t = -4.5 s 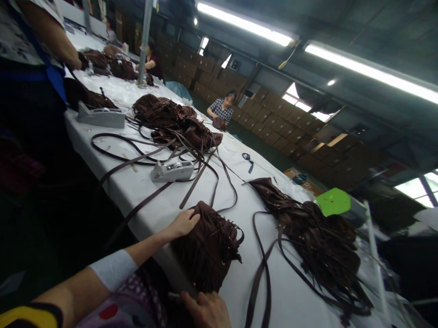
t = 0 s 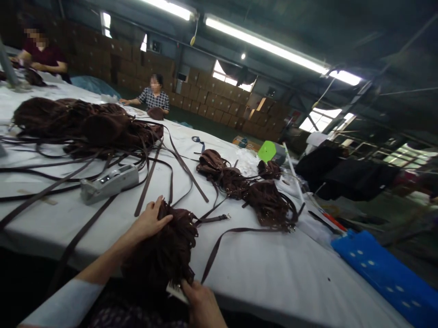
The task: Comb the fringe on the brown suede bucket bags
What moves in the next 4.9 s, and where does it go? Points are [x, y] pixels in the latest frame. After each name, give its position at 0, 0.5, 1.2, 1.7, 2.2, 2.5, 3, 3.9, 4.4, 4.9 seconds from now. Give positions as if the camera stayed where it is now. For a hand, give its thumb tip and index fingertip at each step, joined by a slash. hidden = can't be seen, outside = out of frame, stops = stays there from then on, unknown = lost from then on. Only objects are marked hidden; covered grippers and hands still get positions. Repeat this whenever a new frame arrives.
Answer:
brown suede fringed bucket bag: [162, 251] [175, 237] [163, 247] [165, 248] [157, 260] [154, 260] [154, 258] [160, 248] [171, 255] [164, 235]
small pale comb: [177, 292] [222, 246] [215, 259] [211, 246] [167, 217] [158, 240] [190, 233] [184, 247] [190, 237] [210, 253]
left hand: [170, 217]/[163, 201] [140, 226]/[143, 208] [133, 246]/[126, 218] [148, 226]/[154, 218] [149, 229]/[158, 225] [147, 225]/[156, 222] [153, 219]/[161, 218] [145, 211]/[153, 211] [168, 220]/[173, 219] [144, 213]/[151, 209]
right hand: [194, 304]/[179, 280] [233, 255]/[225, 237] [220, 267]/[215, 251] [213, 251]/[209, 243] [168, 219]/[162, 214] [167, 238]/[156, 237] [203, 239]/[194, 228] [196, 247]/[186, 246] [205, 240]/[194, 233] [219, 259]/[212, 254]

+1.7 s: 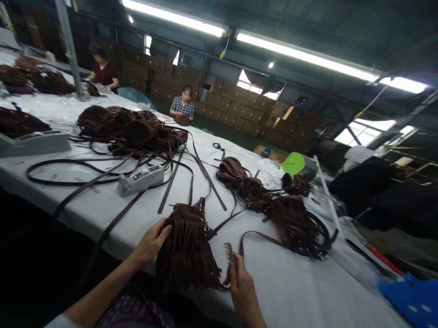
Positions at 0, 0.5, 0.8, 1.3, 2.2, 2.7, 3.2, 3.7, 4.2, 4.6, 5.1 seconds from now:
brown suede fringed bucket bag: [186, 249] [179, 259] [177, 258] [178, 256] [184, 248] [193, 256] [186, 236] [195, 242] [204, 251] [212, 259] [201, 250]
small pale comb: [230, 257] [191, 219] [181, 239] [212, 238] [204, 252] [213, 242] [228, 264] [207, 263] [221, 276] [213, 236] [268, 269]
left hand: [173, 224]/[178, 218] [175, 228]/[181, 225] [174, 223]/[180, 222] [180, 218]/[186, 219] [174, 210]/[180, 211] [193, 222]/[197, 221] [172, 211]/[176, 209] [191, 202]/[189, 193] unknown
right hand: [232, 262]/[228, 254] [192, 221]/[186, 215] [189, 239]/[179, 236] [224, 247]/[217, 234] [216, 254]/[206, 251] [227, 249]/[217, 239] [238, 273]/[231, 266] [213, 276]/[209, 258] [230, 290]/[227, 273] [217, 252]/[223, 231] [265, 268]/[269, 258]

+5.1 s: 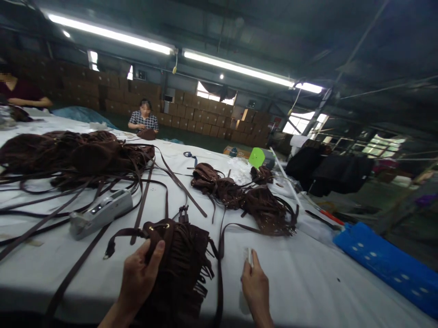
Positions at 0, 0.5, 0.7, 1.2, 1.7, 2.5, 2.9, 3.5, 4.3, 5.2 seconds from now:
brown suede fringed bucket bag: [177, 269] [177, 274] [185, 275] [175, 274] [157, 252] [172, 268] [159, 258] [170, 264] [168, 253] [160, 283]
small pale comb: [248, 260] [199, 252] [212, 256] [192, 240] [212, 288] [201, 237] [215, 263] [216, 245] [196, 263] [231, 261]
left hand: [162, 245]/[163, 248] [164, 254]/[164, 259] [169, 254]/[169, 264] [167, 259]/[164, 272] [139, 232]/[139, 241] [163, 250]/[163, 256] [146, 235]/[147, 240] [156, 236]/[158, 241] [152, 230]/[156, 226] [169, 225]/[176, 225]
right hand: [245, 259]/[247, 249] [208, 262]/[201, 242] [218, 262]/[214, 244] [197, 246]/[200, 228] [224, 290]/[220, 265] [201, 245]/[207, 224] [215, 266]/[214, 247] [212, 255]/[217, 236] [205, 281]/[200, 257] [232, 268]/[231, 261]

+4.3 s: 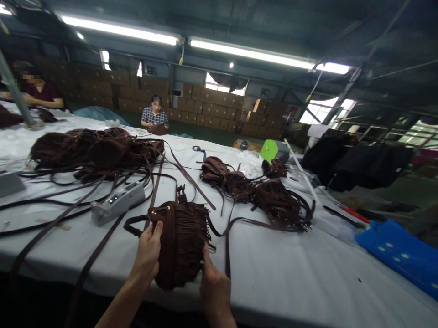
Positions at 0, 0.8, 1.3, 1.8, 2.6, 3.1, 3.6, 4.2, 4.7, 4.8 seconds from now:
brown suede fringed bucket bag: [178, 242] [171, 268] [174, 251] [166, 266] [171, 259] [178, 262] [177, 260] [168, 245] [171, 241] [173, 241]
small pale comb: [205, 253] [240, 253] [209, 264] [206, 270] [206, 297] [154, 263] [185, 274] [175, 264] [169, 258] [177, 267]
left hand: [162, 219]/[165, 216] [177, 215]/[184, 215] [138, 221]/[139, 224] [145, 234]/[150, 237] [149, 227]/[153, 228] [164, 229]/[167, 230] [167, 225]/[171, 227] [144, 220]/[148, 222] [150, 235]/[152, 240] [150, 235]/[152, 240]
right hand: [214, 270]/[209, 248] [241, 260]/[240, 253] [210, 254]/[209, 261] [210, 278]/[204, 270] [213, 289]/[198, 290] [168, 260]/[158, 260] [198, 274]/[186, 271] unknown

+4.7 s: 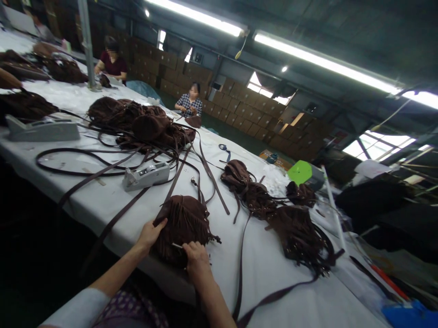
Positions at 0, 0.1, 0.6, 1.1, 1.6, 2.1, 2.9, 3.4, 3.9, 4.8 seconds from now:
brown suede fringed bucket bag: [182, 230] [183, 230] [178, 228] [179, 227] [177, 228] [178, 230] [181, 224] [182, 223] [181, 225] [196, 231]
small pale comb: [180, 246] [185, 257] [222, 290] [216, 284] [191, 235] [216, 286] [206, 242] [199, 254] [184, 222] [180, 222]
left hand: [169, 217]/[168, 222] [168, 218]/[167, 221] [196, 262]/[206, 230] [201, 252]/[201, 254] [182, 247]/[185, 251] [177, 227]/[182, 224] [185, 230]/[186, 232] [182, 229]/[182, 233] [165, 201]/[163, 200] [178, 235]/[182, 231]
right hand: [191, 250]/[183, 247] [195, 264]/[187, 261] [225, 301]/[220, 293] [219, 292]/[215, 287] [203, 244]/[194, 232] [228, 285]/[219, 279] [212, 250]/[208, 241] [213, 260]/[202, 252] [192, 225]/[187, 220] [191, 227]/[183, 224]

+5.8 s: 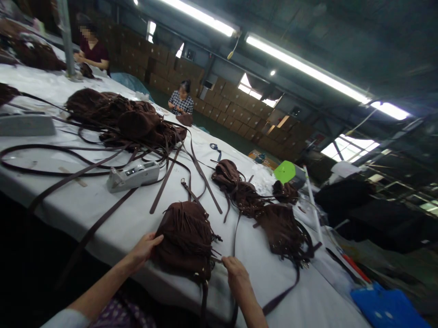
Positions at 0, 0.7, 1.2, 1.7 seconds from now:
brown suede fringed bucket bag: [186, 239] [187, 241] [185, 242] [184, 255]
small pale comb: [219, 260] [178, 288] [175, 232] [141, 307]
left hand: [167, 235]/[171, 234] [168, 233]/[170, 231] [156, 222]/[172, 230] [170, 231]/[173, 233]
right hand: [229, 264]/[219, 263] [192, 289]/[184, 288] [186, 240]/[178, 238] [165, 296]/[162, 298]

